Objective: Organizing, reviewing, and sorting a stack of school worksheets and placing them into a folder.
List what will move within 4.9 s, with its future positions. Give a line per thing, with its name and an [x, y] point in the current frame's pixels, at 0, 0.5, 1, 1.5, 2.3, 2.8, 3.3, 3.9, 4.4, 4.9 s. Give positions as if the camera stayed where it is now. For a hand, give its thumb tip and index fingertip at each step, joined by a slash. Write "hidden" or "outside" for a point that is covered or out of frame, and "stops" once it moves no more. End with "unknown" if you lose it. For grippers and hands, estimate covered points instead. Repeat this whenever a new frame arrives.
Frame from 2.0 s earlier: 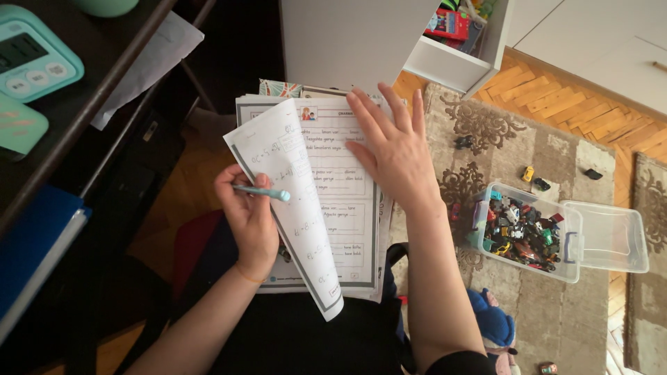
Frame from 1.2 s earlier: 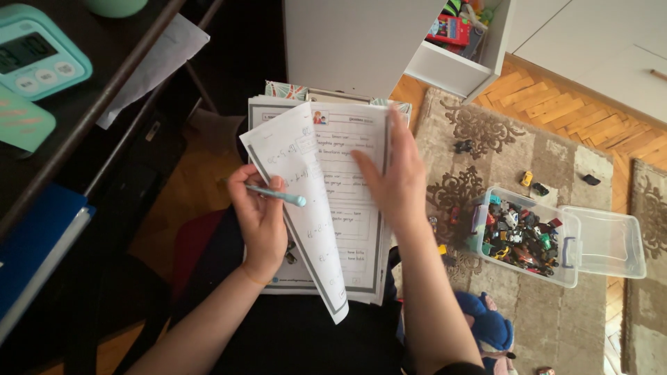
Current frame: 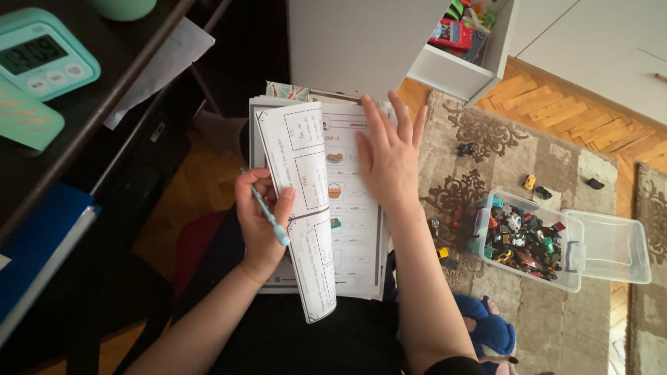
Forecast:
light blue mechanical pencil: [267, 210] [268, 210] [268, 211] [268, 211] [270, 207] [281, 225] [280, 223] [270, 222] [262, 219] [268, 218]
left hand: [291, 192]/[272, 174] [292, 190]/[274, 173] [292, 192]/[274, 175] [291, 191]/[273, 175] [296, 195]/[261, 172] [321, 217]/[293, 188] [323, 225]/[296, 187] [303, 209]/[288, 186] [296, 206]/[278, 182] [301, 202]/[281, 180]
right hand: [359, 133]/[368, 95] [359, 137]/[362, 110] [355, 135]/[375, 98] [354, 134]/[387, 97] [401, 178]/[393, 156] [331, 215]/[330, 188] [330, 216]/[331, 188] [405, 198]/[360, 176] [430, 185]/[357, 170] [334, 225]/[310, 201]

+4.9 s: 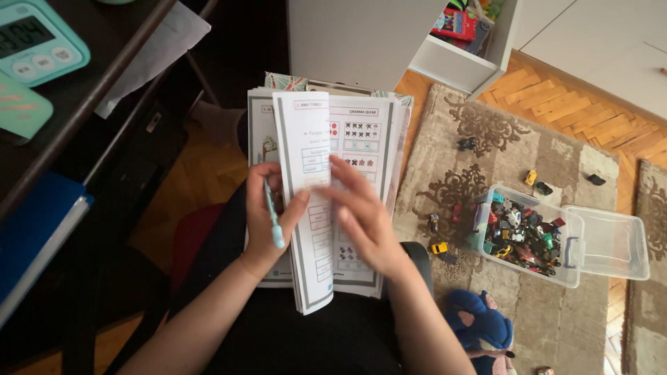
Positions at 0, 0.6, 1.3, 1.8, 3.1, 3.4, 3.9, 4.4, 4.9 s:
light blue mechanical pencil: [271, 208] [276, 207] [278, 205] [274, 207] [281, 208] [280, 209] [281, 207] [281, 204] [284, 218]
left hand: [305, 193]/[285, 170] [310, 194]/[290, 172] [310, 193]/[284, 159] [311, 197]/[288, 161] [312, 192]/[295, 165] [312, 192]/[296, 166] [311, 192]/[291, 162] [314, 192]/[267, 156] [311, 196]/[294, 185]
right hand: [338, 217]/[314, 193] [350, 134]/[372, 90] [369, 154]/[419, 117] [345, 248]/[313, 204] [366, 134]/[384, 92] [367, 133]/[382, 95] [370, 157]/[427, 131] [350, 227]/[334, 188] [329, 224]/[331, 186]

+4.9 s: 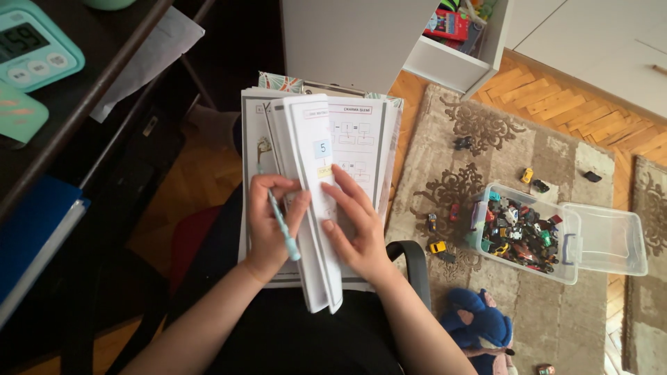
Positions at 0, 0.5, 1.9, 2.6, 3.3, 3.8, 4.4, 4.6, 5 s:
light blue mechanical pencil: [280, 219] [275, 206] [289, 223] [286, 220] [281, 207] [288, 209] [289, 213] [279, 213] [280, 210]
left hand: [307, 196]/[290, 185] [303, 196]/[273, 181] [321, 208]/[306, 188] [319, 205]/[303, 187] [316, 202]/[275, 167] [318, 202]/[290, 170] [318, 202]/[296, 175] [311, 214]/[285, 172] [314, 198]/[277, 166]
right hand: [325, 223]/[326, 185] [359, 139]/[368, 104] [355, 212]/[340, 193] [342, 215]/[340, 188] [353, 188]/[347, 168] [351, 135]/[370, 93] [399, 191]/[351, 159] [352, 232]/[319, 208] [351, 158]/[364, 117]

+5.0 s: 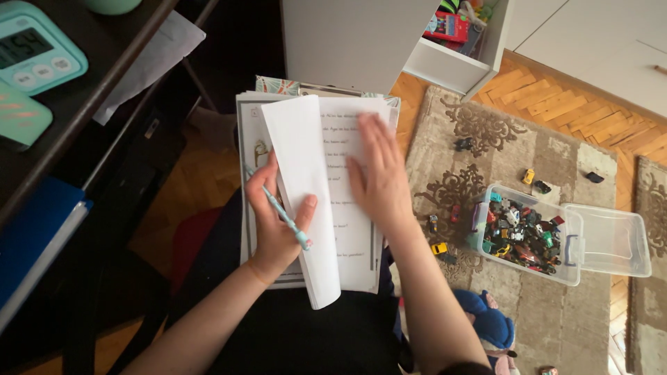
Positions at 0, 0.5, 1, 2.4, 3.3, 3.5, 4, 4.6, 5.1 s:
light blue mechanical pencil: [280, 210] [284, 209] [284, 208] [279, 212] [296, 221] [293, 222] [286, 223] stops
left hand: [314, 199]/[277, 166] [318, 200]/[284, 166] [314, 198]/[277, 160] [311, 200]/[278, 166] [318, 201]/[312, 184] [317, 203]/[309, 184] [317, 208]/[292, 179] stops
right hand: [351, 158]/[364, 118] [356, 132]/[369, 94] [370, 158]/[412, 117] [366, 138]/[391, 98] [354, 212]/[379, 176] [352, 217]/[373, 185] [350, 246]/[348, 194] [354, 226]/[383, 181] [353, 225]/[377, 181]

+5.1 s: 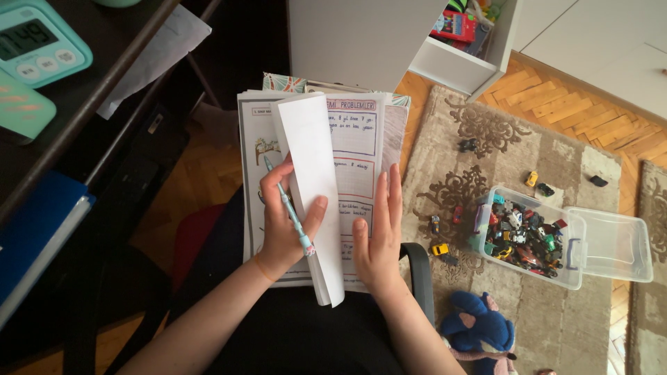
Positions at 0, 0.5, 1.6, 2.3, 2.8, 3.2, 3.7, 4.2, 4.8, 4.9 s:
stack of printed worksheets: [315, 194] [314, 193] [312, 193] [298, 195] [315, 194] [321, 182] [373, 138] [325, 43] outside outside
light blue mechanical pencil: [290, 209] [296, 223] [276, 207] [277, 209] [285, 225] [266, 214] [223, 210] [81, 228] outside outside
left hand: [323, 201]/[295, 167] [324, 203]/[316, 183] [290, 184]/[275, 178] [308, 199]/[278, 177] [320, 236]/[293, 181] [295, 197]/[257, 160] [247, 185]/[214, 161] [104, 194]/[22, 152] outside outside
right hand: [358, 217]/[383, 173] [365, 229]/[350, 190] [379, 204]/[386, 168] [355, 234]/[334, 194] [363, 211]/[359, 185] [355, 212]/[360, 189] [388, 202]/[392, 197] [310, 182]/[316, 164] outside outside

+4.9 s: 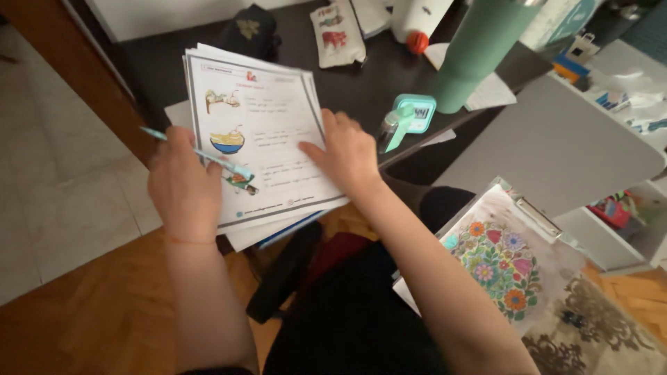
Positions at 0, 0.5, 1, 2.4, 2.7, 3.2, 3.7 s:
stack of printed worksheets: [263, 141] [253, 151] stops
light blue mechanical pencil: [200, 154] [310, 203] [348, 245] [430, 285] [412, 269] [345, 231] [350, 222]
blue A4 display folder: [290, 229] [358, 191] [353, 210] [483, 290] [489, 283] [433, 253] [443, 256]
left hand: [213, 162]/[193, 142] [335, 182]/[316, 178] [375, 238]/[359, 220] [445, 300]/[434, 246] [434, 271]/[423, 250] [360, 242]/[341, 222] [358, 239]/[345, 216]
right hand: [303, 145]/[325, 120] [364, 183]/[365, 209] [365, 208]/[370, 229] [501, 335]/[530, 322] outside/[521, 326] [417, 305]/[425, 271] [492, 273]/[537, 247]

